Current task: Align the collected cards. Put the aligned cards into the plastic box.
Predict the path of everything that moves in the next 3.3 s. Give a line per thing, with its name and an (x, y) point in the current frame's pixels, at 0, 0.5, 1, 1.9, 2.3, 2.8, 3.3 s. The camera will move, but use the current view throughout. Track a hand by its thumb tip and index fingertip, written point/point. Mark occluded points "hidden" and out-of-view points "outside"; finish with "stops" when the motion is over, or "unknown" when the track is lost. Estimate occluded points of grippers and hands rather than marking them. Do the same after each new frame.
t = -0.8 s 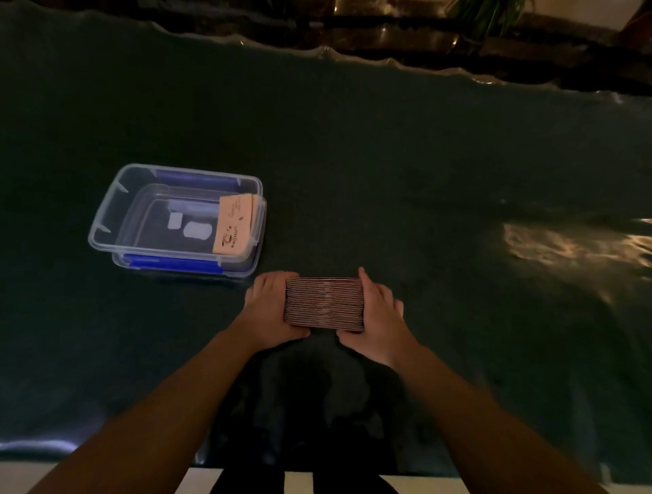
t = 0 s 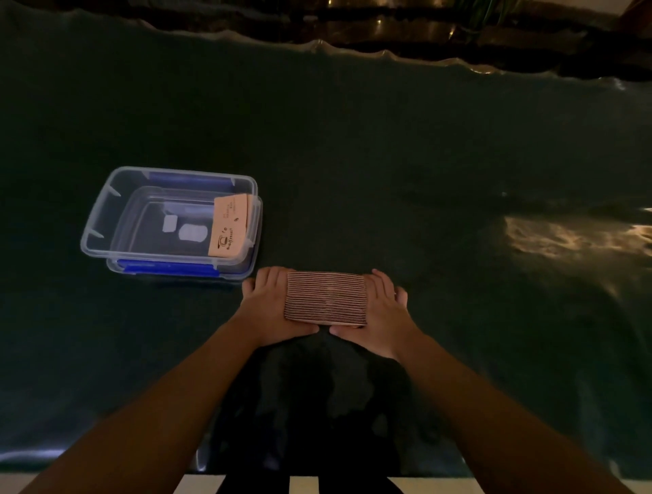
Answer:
thick stack of pink cards: (326, 298) (328, 297) (296, 243) (144, 204) (167, 215) (171, 220) (160, 216)
left hand: (318, 330)/(295, 271) (319, 333)/(305, 276) (290, 268)/(285, 228) (140, 201)/(147, 191) (163, 199)/(172, 205) (169, 206)/(171, 212) (160, 202)/(161, 197)
right hand: (331, 326)/(357, 276) (331, 329)/(354, 280) (295, 292)/(310, 248) (137, 201)/(159, 196) (159, 204)/(175, 214) (166, 206)/(176, 216) (165, 224)/(162, 220)

